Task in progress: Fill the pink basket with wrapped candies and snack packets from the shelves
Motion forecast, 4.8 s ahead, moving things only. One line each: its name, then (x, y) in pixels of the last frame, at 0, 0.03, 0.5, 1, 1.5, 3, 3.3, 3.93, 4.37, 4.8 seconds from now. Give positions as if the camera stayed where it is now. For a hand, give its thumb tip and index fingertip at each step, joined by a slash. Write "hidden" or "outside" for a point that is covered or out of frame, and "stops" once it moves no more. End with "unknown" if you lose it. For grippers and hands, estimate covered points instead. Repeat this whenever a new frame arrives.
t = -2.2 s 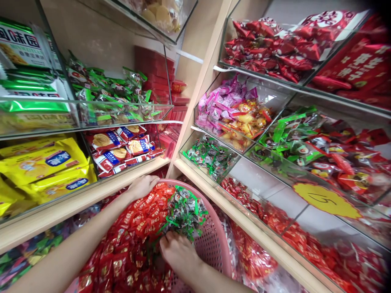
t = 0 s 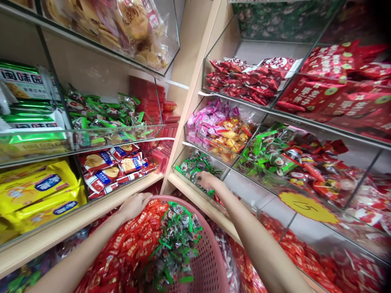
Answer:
pink perforated plastic basket: (155, 259) (155, 259) (152, 266) (150, 273) (149, 275) (150, 272) (151, 268) (151, 270) (151, 271) (149, 278)
green-edged wrapped candy: hidden hidden (196, 176) (196, 179) (168, 257) hidden hidden hidden hidden hidden
green-edged wrapped candy: hidden hidden hidden hidden hidden hidden hidden hidden (204, 181) (172, 225)

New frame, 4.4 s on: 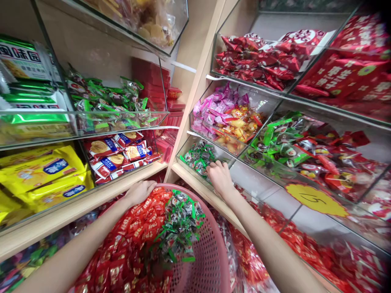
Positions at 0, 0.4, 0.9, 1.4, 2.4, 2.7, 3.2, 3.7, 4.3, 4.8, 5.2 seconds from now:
green-edged wrapped candy: (208, 171) (176, 211) (153, 249) hidden hidden hidden hidden hidden hidden hidden hidden
green-edged wrapped candy: hidden hidden hidden hidden hidden (214, 168) (165, 231) (158, 243) (159, 239) stops
right hand: (210, 170)/(209, 173) (183, 215)/(182, 215) (154, 250)/(158, 254) (146, 249)/(150, 248) (216, 171)/(213, 174) (217, 172)/(215, 172) (179, 222)/(168, 222) (166, 236)/(157, 233) (160, 225)/(162, 224) (209, 171)/(211, 170) (212, 172)/(209, 171)

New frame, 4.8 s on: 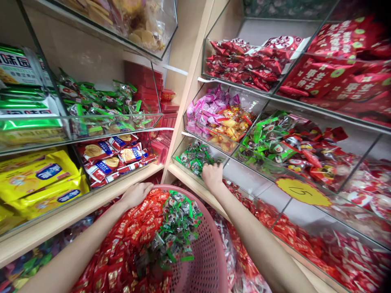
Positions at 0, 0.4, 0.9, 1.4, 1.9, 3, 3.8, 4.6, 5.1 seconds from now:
green-edged wrapped candy: hidden hidden hidden (180, 201) (161, 212) (154, 222) stops
right hand: (205, 170)/(207, 170) (208, 172)/(205, 170) (209, 168)/(206, 166) (186, 209)/(182, 201) (159, 215)/(161, 211) (204, 169)/(204, 165) (202, 169)/(195, 159) (154, 215)/(153, 199) (189, 163)/(192, 169)

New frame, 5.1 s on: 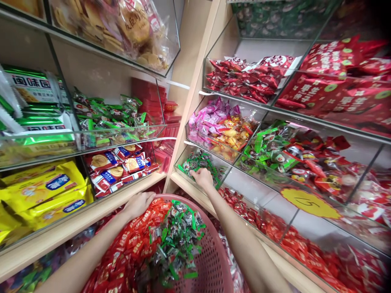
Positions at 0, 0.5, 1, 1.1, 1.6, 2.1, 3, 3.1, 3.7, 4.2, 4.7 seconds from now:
pink perforated plastic basket: (158, 259) (157, 263) (157, 266) (157, 266) (157, 266) (158, 264) (157, 266) (157, 267) stops
green-edged wrapped candy: (193, 173) (198, 175) (181, 192) (177, 203) (173, 210) hidden hidden hidden hidden hidden hidden
green-edged wrapped candy: hidden hidden hidden hidden hidden hidden hidden hidden (202, 173) (176, 241) (167, 246)
right hand: (192, 172)/(195, 177) (199, 174)/(200, 177) (187, 189)/(188, 195) (180, 200)/(183, 207) (178, 213)/(179, 219) (170, 199)/(179, 208) (194, 180)/(202, 178) (195, 180)/(203, 179) (198, 174)/(206, 174) (178, 246)/(177, 237) (173, 252)/(171, 245)

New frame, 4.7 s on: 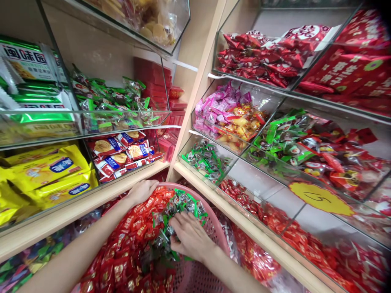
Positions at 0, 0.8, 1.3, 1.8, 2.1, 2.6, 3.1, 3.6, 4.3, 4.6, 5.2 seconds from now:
green-edged wrapped candy: hidden hidden hidden hidden hidden (198, 157) (200, 159) (167, 210) (161, 220) (161, 220) hidden
right hand: (175, 236)/(173, 230) (183, 202)/(182, 198) (181, 270)/(177, 272) (172, 265)/(166, 259) (181, 227)/(178, 232) (197, 159)/(200, 154) (200, 160)/(203, 154) (176, 217)/(171, 204) (168, 232)/(164, 215) (166, 230)/(161, 214) (191, 182)/(191, 173)

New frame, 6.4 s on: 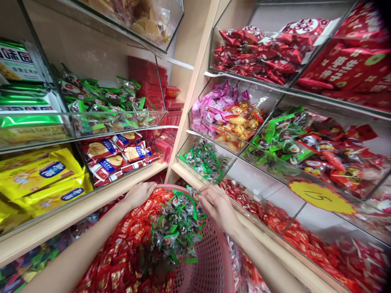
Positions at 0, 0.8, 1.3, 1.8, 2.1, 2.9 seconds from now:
green-edged wrapped candy: (193, 194) (196, 215) (185, 205) hidden hidden hidden
right hand: (202, 196)/(201, 200) (202, 216)/(202, 221) (190, 208)/(190, 211) (191, 201)/(190, 195) (203, 171)/(197, 165) (202, 165)/(203, 160)

